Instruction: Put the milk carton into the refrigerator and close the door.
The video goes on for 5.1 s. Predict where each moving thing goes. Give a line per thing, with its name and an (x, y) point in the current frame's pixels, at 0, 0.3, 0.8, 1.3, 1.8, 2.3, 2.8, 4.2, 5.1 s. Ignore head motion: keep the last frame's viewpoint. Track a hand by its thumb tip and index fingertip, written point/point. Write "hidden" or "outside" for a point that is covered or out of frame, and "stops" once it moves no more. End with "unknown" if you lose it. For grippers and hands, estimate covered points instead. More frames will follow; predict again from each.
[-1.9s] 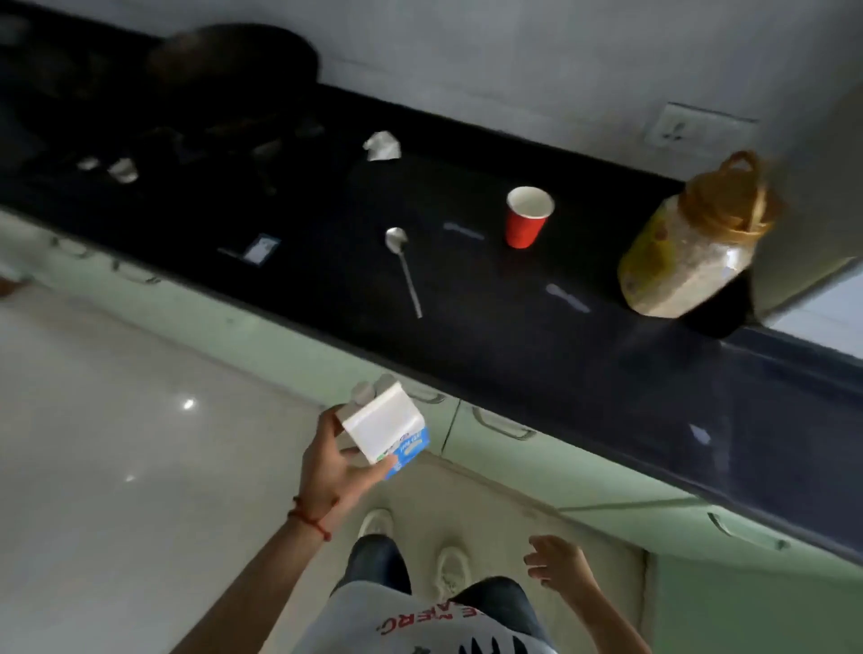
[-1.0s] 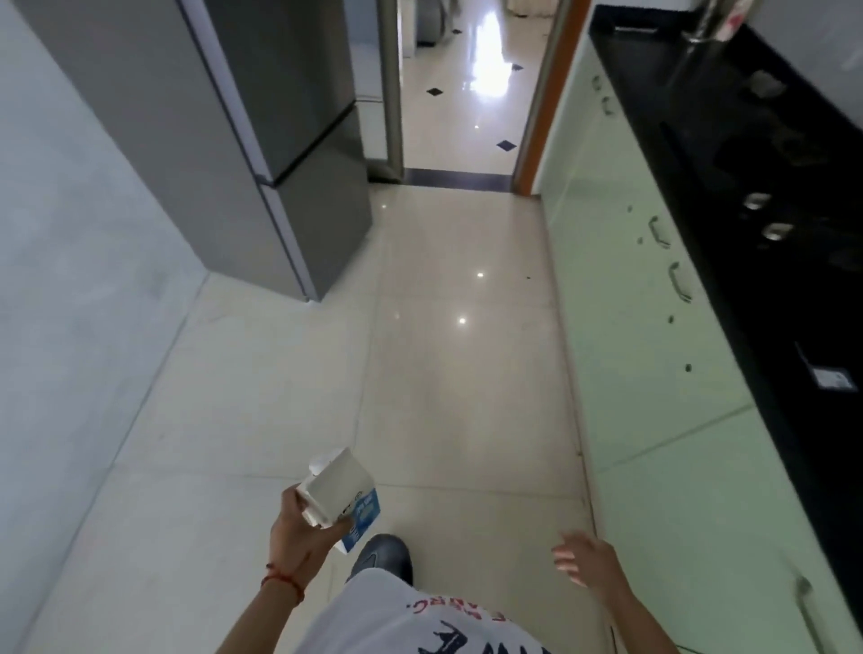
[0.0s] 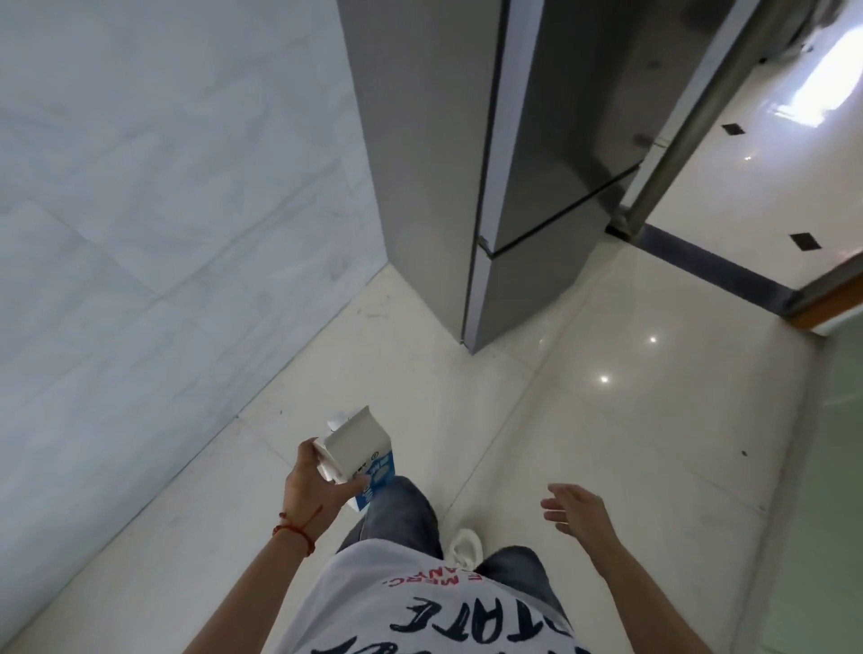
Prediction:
white and blue milk carton: (359, 456) (377, 395) (419, 280) (433, 277) (450, 268) (534, 247) (662, 211) (711, 235) (660, 208)
gray upper refrigerator door: (593, 101) (593, 101) (593, 101) outside (697, 9) (855, 1) outside outside outside
left hand: (365, 476)/(331, 446) (382, 358)/(354, 337) (415, 183)/(394, 156) (435, 168)/(414, 141) (457, 157)/(437, 107) (559, 125)/(559, 71) (756, 59)/outside (796, 90)/(815, 63) (736, 129)/(727, 128)
right hand: (551, 487)/(543, 491) (522, 367)/(516, 372) (507, 106)/(555, 83) (513, 69)/(579, 10) (574, 91)/(632, 77) (750, 89)/(852, 59) outside outside outside

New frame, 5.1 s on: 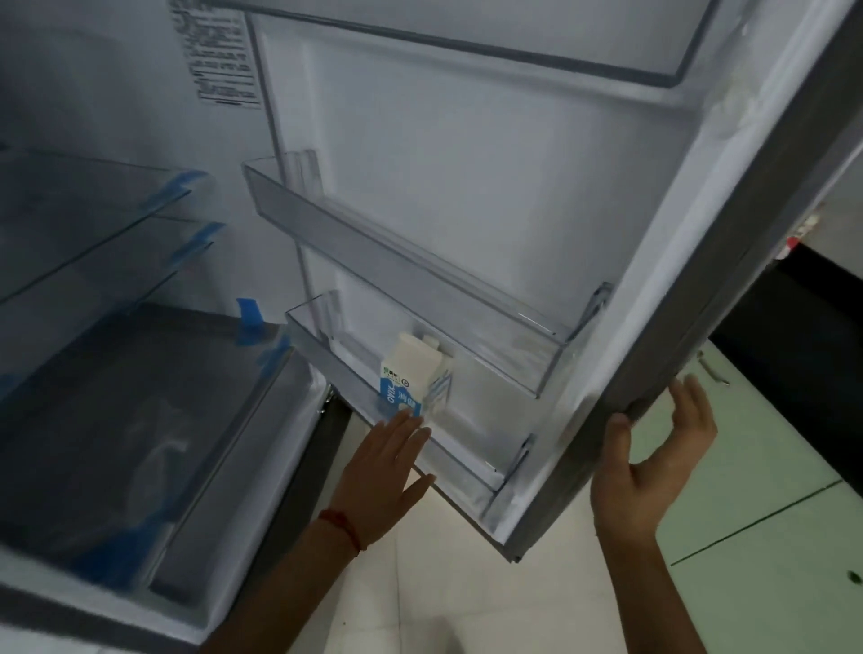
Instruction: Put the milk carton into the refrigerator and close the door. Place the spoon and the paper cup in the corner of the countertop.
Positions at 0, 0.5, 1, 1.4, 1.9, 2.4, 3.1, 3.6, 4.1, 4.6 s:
gray upper refrigerator door: (499, 243) (322, 362) (10, 317) outside outside stops
left hand: (435, 458)/(423, 431) (86, 628)/(98, 530) outside outside outside outside outside unknown
right hand: (620, 414)/(664, 379) (364, 598)/(482, 542) outside/(125, 551) outside outside outside unknown

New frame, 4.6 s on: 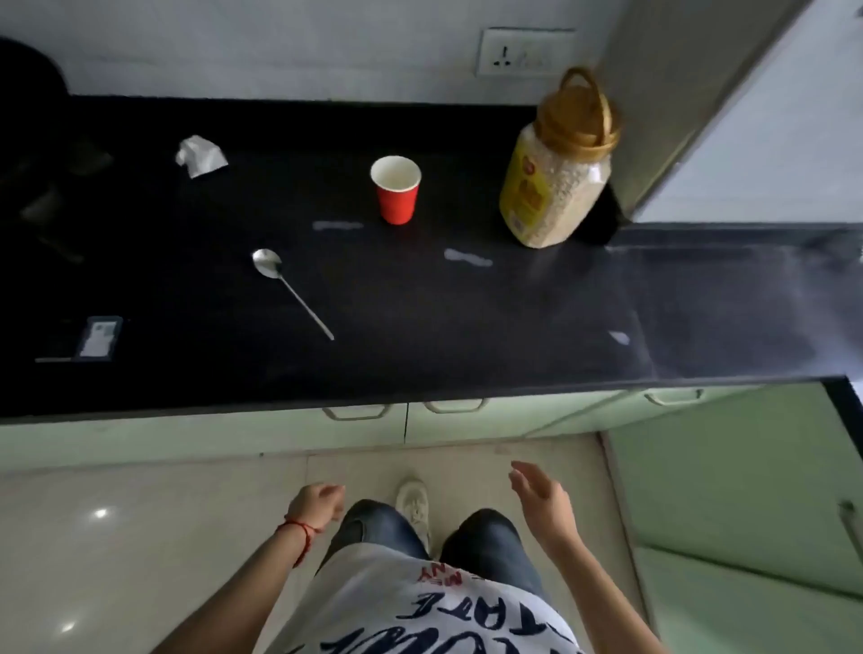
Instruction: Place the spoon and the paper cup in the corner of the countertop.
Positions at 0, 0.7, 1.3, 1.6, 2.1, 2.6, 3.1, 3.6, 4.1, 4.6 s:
long metal spoon: (291, 290) (291, 290) (311, 303) (359, 293) (450, 279) (465, 277) (366, 302) (79, 596) outside outside
red paper cup: (396, 189) (396, 189) (396, 189) (396, 189) (398, 188) (392, 186) (238, 361) outside outside outside
left hand: (342, 487)/(344, 500) (305, 512)/(312, 512) (249, 482)/(255, 461) (244, 320)/(237, 306) (420, 196)/(372, 156) (416, 187)/(373, 152) (275, 348)/(185, 329) outside outside outside
right hand: (511, 474)/(506, 467) (285, 247)/(285, 237) (283, 260)/(281, 257) (346, 242)/(344, 244) (455, 237)/(450, 222) (468, 236)/(463, 225) (349, 255)/(343, 248) (33, 538)/outside outside outside

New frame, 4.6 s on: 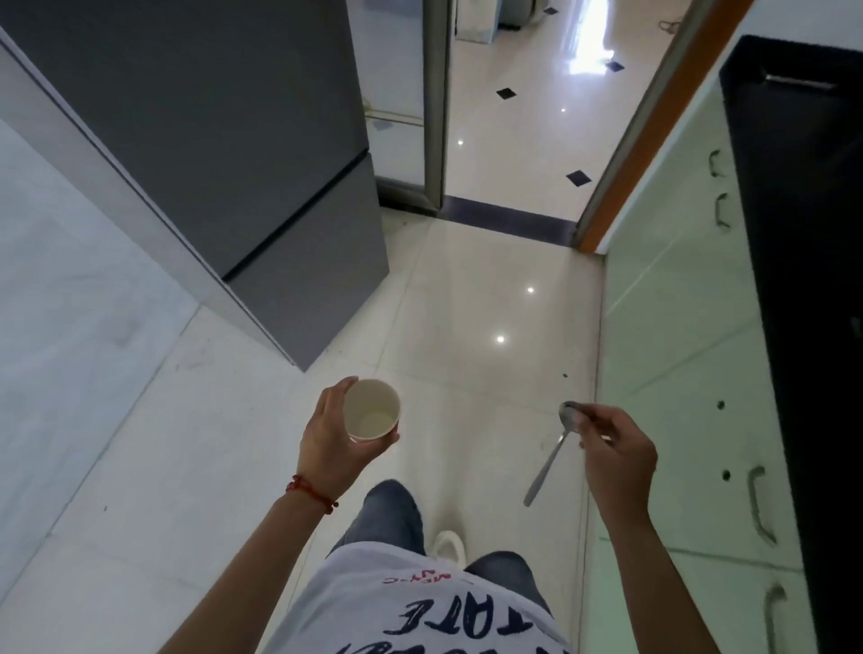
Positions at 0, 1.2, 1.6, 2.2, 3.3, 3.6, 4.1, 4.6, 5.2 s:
long metal spoon: (553, 453) (597, 147) (638, 106) (743, 93) outside outside outside stops
red paper cup: (371, 411) (482, 138) (548, 89) (711, 55) (819, 61) (820, 61) outside outside outside
left hand: (397, 437)/(356, 380) (501, 132)/(481, 114) (565, 83)/(554, 68) (722, 50)/(738, 22) (843, 41)/(853, 30) (843, 40)/(853, 31) outside outside outside
right hand: (570, 411)/(572, 408) (608, 126)/(610, 120) (657, 93)/(659, 82) (774, 86)/(779, 74) outside outside outside outside outside

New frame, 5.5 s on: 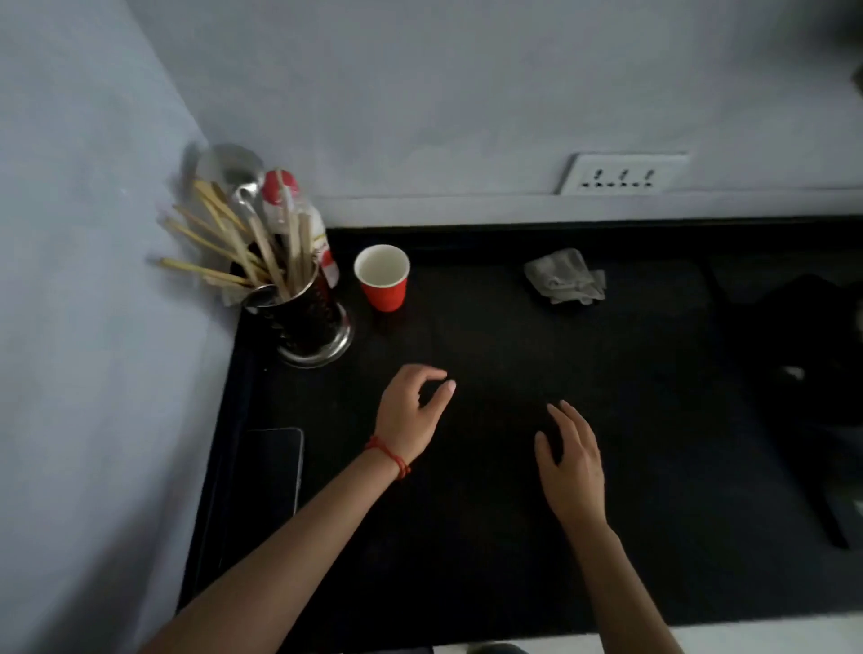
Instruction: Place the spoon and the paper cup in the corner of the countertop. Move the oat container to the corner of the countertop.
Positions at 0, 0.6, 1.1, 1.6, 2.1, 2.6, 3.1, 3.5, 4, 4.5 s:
left hand: (451, 383)/(445, 370) outside outside outside outside outside outside outside outside outside
right hand: (536, 434)/(548, 400) outside outside outside outside outside outside outside outside outside

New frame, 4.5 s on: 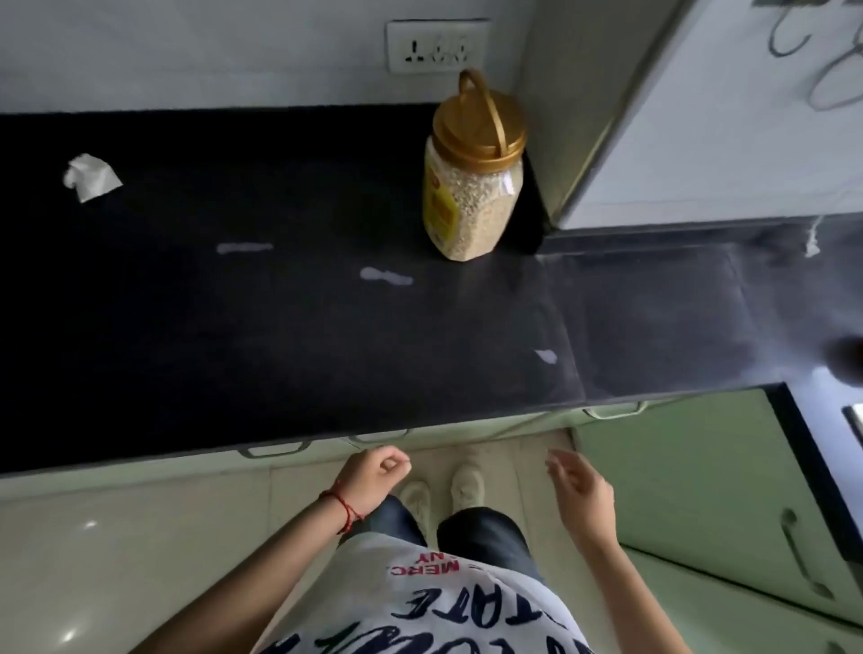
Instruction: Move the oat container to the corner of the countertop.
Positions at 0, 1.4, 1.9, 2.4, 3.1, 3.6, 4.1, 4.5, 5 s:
oat jar with gold lid and yellow label: (472, 179) (455, 194) (460, 193) (357, 250) outside outside outside hidden outside
left hand: (409, 464)/(413, 465) (416, 223)/(406, 186) (452, 229)/(426, 178) (347, 235)/(306, 240) outside outside unknown
right hand: (551, 462)/(549, 458) (457, 232)/(496, 176) (471, 223)/(493, 176) (379, 241)/(376, 218) outside outside unknown

